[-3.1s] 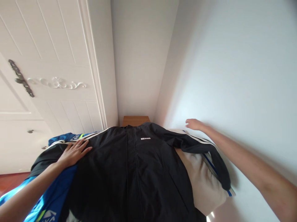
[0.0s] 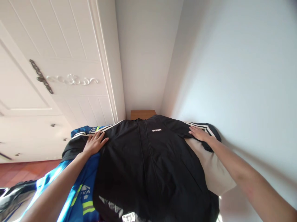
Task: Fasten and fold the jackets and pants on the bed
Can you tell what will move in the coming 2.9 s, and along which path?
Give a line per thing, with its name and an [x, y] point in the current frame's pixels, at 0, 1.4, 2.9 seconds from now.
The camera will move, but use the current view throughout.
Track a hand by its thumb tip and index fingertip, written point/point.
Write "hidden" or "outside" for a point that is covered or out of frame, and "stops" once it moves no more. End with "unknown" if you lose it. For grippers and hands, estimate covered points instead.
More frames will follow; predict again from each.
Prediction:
left hand: [105, 140]/[106, 134] [130, 130]/[127, 125] [144, 181]/[137, 166]
right hand: [188, 131]/[186, 128] [151, 128]/[153, 122] [151, 170]/[150, 155]

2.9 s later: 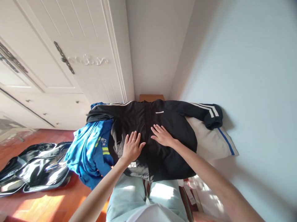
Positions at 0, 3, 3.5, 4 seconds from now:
left hand: [144, 143]/[140, 133] [115, 175]/[113, 175] [115, 182]/[112, 182] [114, 188]/[114, 183]
right hand: [151, 136]/[151, 128] [208, 173]/[209, 177] [160, 161]/[159, 148] [141, 213]/[136, 193]

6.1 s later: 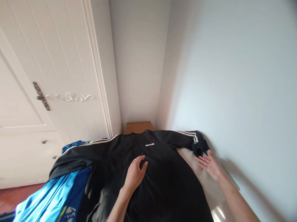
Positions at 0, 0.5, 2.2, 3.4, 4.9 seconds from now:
black jacket with white stripes: [142, 174] [139, 175] [137, 180] hidden [137, 179]
left hand: [147, 161]/[146, 156] [149, 169]/[147, 160] [153, 137]/[153, 141] unknown
right hand: [206, 150]/[202, 152] [216, 138]/[213, 139] unknown

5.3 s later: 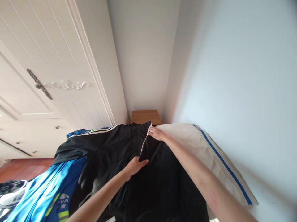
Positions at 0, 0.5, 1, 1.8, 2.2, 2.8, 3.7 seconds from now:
black jacket with white stripes: [138, 168] [138, 164] [139, 161] [141, 163] [139, 164] [132, 177] [133, 178]
left hand: [151, 161]/[149, 165] [148, 127]/[146, 132] unknown
right hand: [147, 133]/[146, 129] [151, 125]/[152, 123] [151, 130]/[150, 127] [168, 138]/[170, 141] [166, 154]/[162, 146] [164, 190]/[161, 174] outside/[180, 207]

